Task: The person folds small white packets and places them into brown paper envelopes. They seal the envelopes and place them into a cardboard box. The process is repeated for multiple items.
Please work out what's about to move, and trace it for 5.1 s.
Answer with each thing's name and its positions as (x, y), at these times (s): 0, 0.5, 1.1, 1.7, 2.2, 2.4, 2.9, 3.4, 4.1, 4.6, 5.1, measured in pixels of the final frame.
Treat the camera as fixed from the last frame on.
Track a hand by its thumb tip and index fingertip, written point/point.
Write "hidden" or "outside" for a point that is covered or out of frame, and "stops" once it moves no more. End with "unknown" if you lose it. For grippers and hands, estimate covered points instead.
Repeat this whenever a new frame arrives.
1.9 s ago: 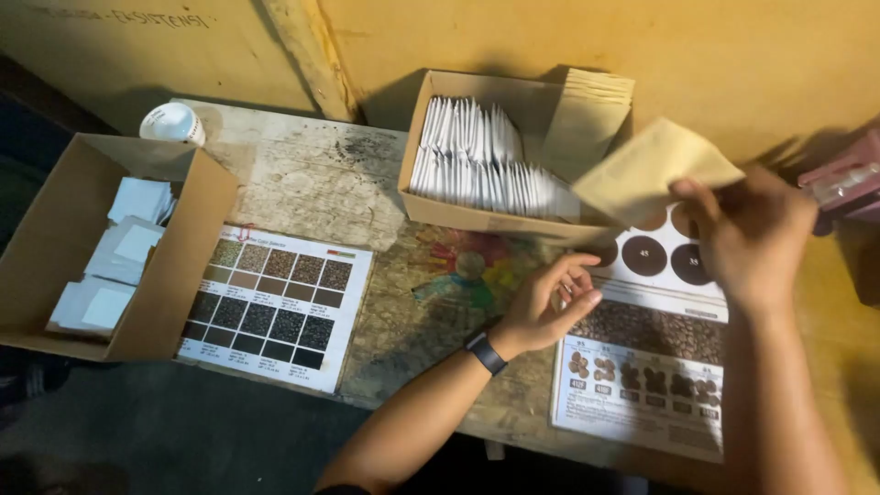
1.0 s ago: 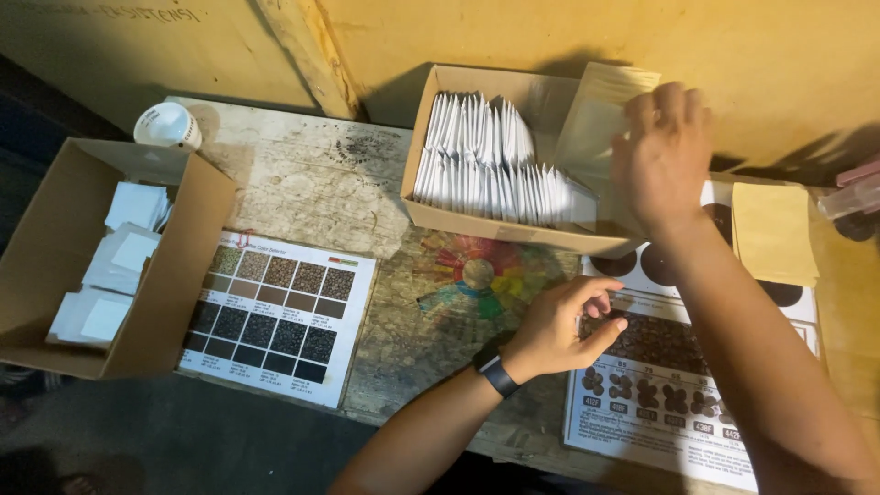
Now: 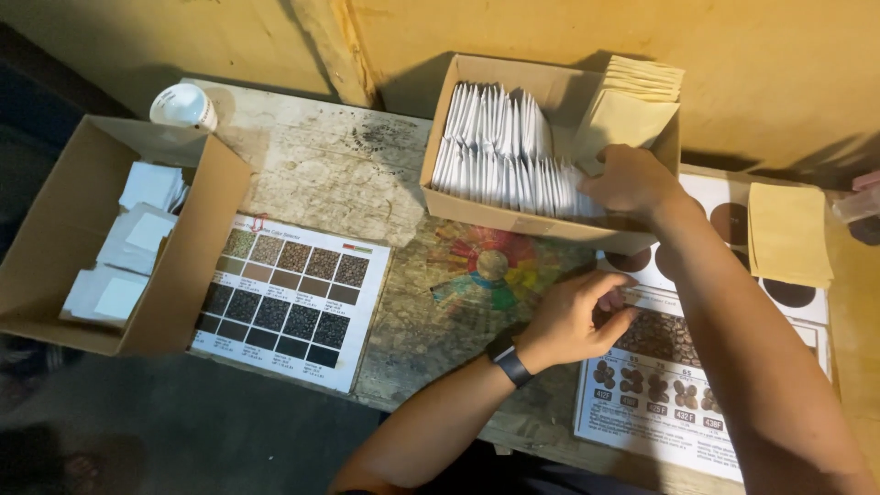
small white packet: (588, 201) (599, 200) (663, 236) (658, 306) (658, 306) (657, 303) (657, 301) (657, 303) (658, 306) (645, 314) (644, 315)
left hand: (631, 310)/(630, 285) (626, 311)/(630, 287) (622, 296)/(629, 277) (632, 317)/(629, 288) (637, 322)/(636, 299) (639, 320)/(636, 296) (638, 315)/(634, 293) (637, 316)/(636, 296) (651, 324)/(640, 311) (631, 304)/(622, 309) (637, 308)/(631, 314)
right hand: (577, 179)/(602, 163) (609, 187)/(593, 178) (705, 222)/(700, 214) (681, 304)/(686, 299) (680, 304)/(684, 299) (677, 299)/(681, 296) (679, 298)/(682, 294) (679, 300)/(681, 295) (660, 310)/(666, 304) (660, 320)/(649, 323) (651, 313)/(640, 318)

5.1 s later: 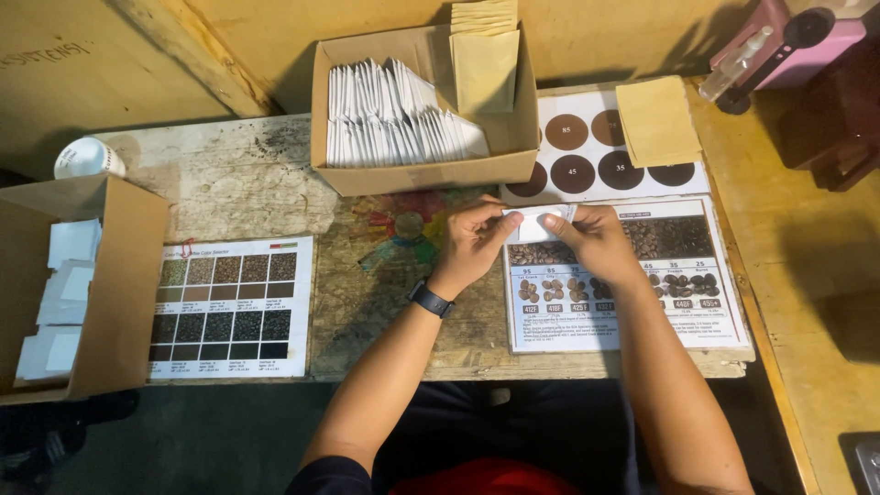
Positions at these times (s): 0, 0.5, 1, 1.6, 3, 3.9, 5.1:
right hand: (539, 218)/(533, 225) (547, 208)/(540, 214) (522, 247)/(520, 236) (528, 229)/(529, 218) (529, 231)/(533, 224) (522, 235)/(524, 230) (536, 225)/(538, 209)

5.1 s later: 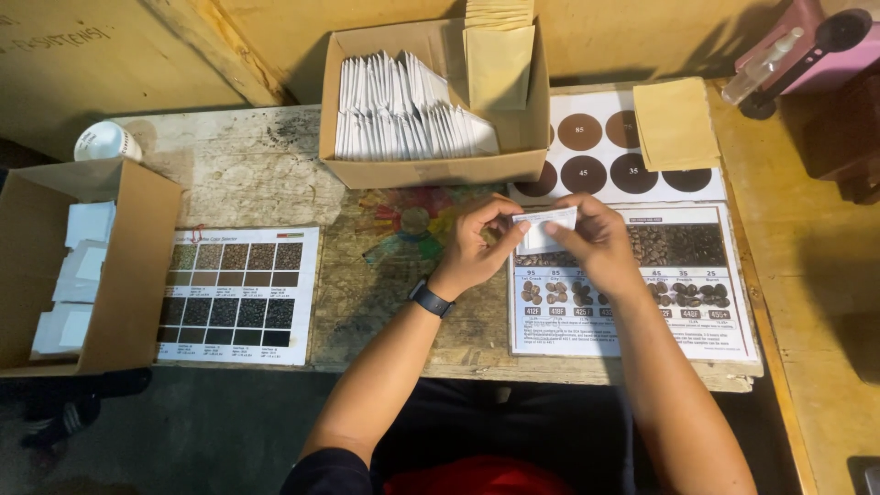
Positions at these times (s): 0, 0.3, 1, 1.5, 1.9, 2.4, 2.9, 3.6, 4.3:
small white packet: (545, 228) (548, 223) (538, 223) (553, 216) (534, 230) (546, 225) (559, 217) (541, 230) (553, 220)
left hand: (526, 226)/(527, 221) (520, 218)/(521, 213) (516, 212)/(516, 205) (524, 221)/(521, 218) (523, 221)/(520, 218) (524, 222)/(522, 211) (528, 225)/(526, 218) (523, 217)/(506, 242) (522, 224)/(516, 217)
right hand: (540, 228)/(543, 212) (535, 230)/(538, 218) (523, 232)/(527, 219) (539, 224)/(544, 210) (524, 245)/(526, 231) (536, 224)/(536, 223) (542, 222)/(543, 218) (548, 225)/(545, 230) (540, 227)/(549, 225)

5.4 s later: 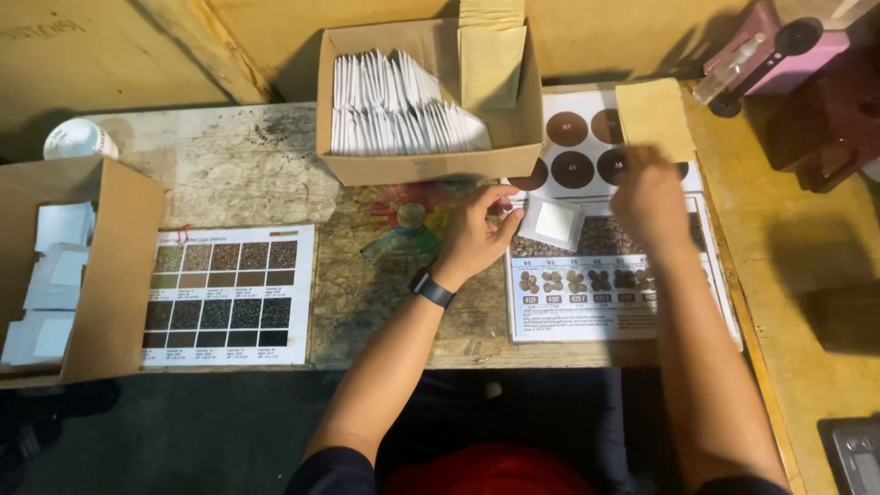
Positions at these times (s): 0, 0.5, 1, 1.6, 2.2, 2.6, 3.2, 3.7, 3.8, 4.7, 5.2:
brown paper envelope: (655, 118) (649, 129) (603, 201) (557, 222) (563, 218) (561, 217) (559, 220) (512, 230) (510, 226) (505, 236) (501, 232)
left hand: (521, 213)/(516, 195) (518, 213)/(517, 199) (525, 224)/(534, 198) (519, 223)/(518, 210) (526, 213)/(522, 207) (523, 211)/(520, 209) (520, 207)/(518, 189) (510, 199)/(511, 170) (506, 200)/(508, 169) (499, 215)/(520, 169) (500, 220)/(534, 188)
right hand: (622, 178)/(622, 155) (654, 164)/(651, 174) (656, 187)/(663, 215) (596, 232)/(608, 212) (602, 232)/(612, 210) (587, 254)/(592, 231) (571, 241)/(566, 229) (556, 268)/(548, 260) (558, 270)/(547, 260) (517, 296)/(522, 286) (505, 292)/(509, 285)

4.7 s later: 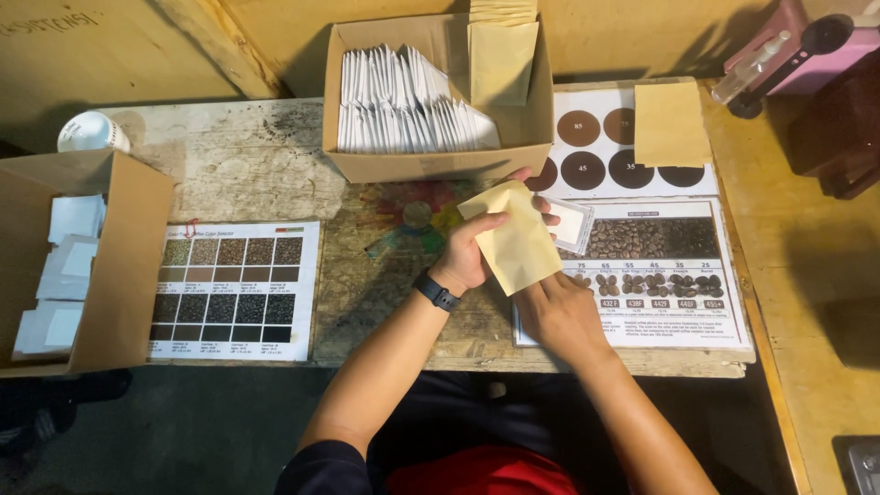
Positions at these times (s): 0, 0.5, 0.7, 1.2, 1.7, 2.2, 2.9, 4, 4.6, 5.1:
small white packet: (569, 224) (569, 224) (569, 224) (569, 224) (569, 224) (550, 221) (576, 210) (547, 229) (547, 234) (543, 235)
brown paper envelope: (510, 237) (507, 233) (503, 230) (499, 230) (468, 211) (486, 220) (490, 218) (497, 217) (489, 210) (493, 208)
left hand: (505, 214)/(528, 168) (506, 220)/(542, 187) (503, 214)/(537, 185) (498, 208)/(523, 183) (461, 185)/(477, 163) (489, 195)/(499, 176) (505, 196)/(502, 175) (534, 227)/(522, 179) (537, 208)/(518, 176) (528, 213)/(514, 184)
right hand: (522, 297)/(528, 287) (510, 293)/(515, 286) (507, 290)/(510, 281) (502, 281)/(508, 272) (555, 273)/(554, 281) (552, 234)/(556, 200) (593, 199)/(569, 198) (542, 230)/(543, 220) (539, 234)/(539, 230) (540, 231)/(539, 237)

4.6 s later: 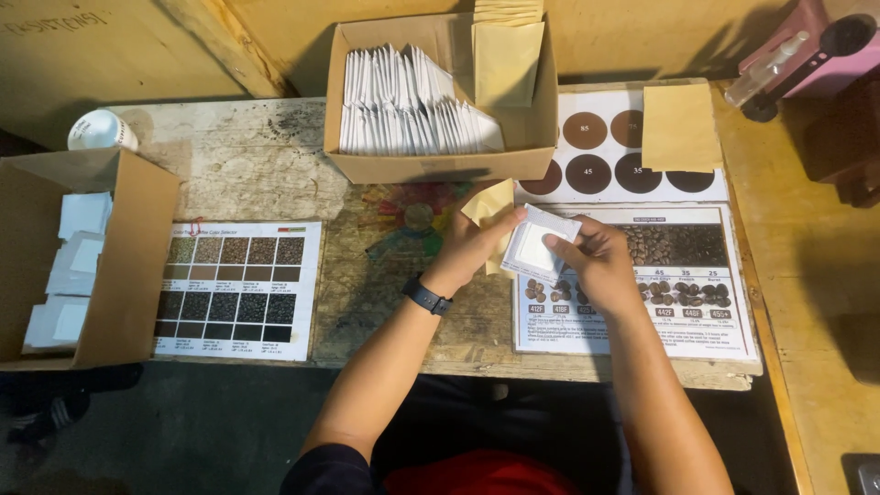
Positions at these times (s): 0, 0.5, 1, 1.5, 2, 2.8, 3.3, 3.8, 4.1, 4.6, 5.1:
small white packet: (539, 245) (534, 246) (538, 245) (543, 240) (538, 250) (550, 245) (550, 238) (553, 231) (556, 229) (561, 228) (563, 229)
brown paper envelope: (490, 214) (494, 212) (489, 211) (455, 209) (464, 210) (486, 212) (483, 207) (485, 207) (487, 209) (492, 213) (496, 215)
left hand: (538, 213)/(520, 180) (529, 218)/(516, 188) (529, 216)/(513, 185) (448, 179)/(463, 161) (467, 199)/(470, 159) (501, 215)/(496, 160) (513, 222)/(496, 159) (516, 223)/(496, 159) (521, 227)/(496, 159) (531, 235)/(496, 158) (537, 237)/(502, 160)
right hand: (539, 240)/(540, 236) (541, 237)/(540, 243) (554, 225)/(546, 236) (551, 240)/(558, 224) (541, 260)/(540, 227) (537, 244)/(541, 229) (536, 238)/(537, 224) (525, 249)/(541, 218) (522, 246)/(543, 216) (529, 243)/(549, 217) (532, 242)/(543, 232)

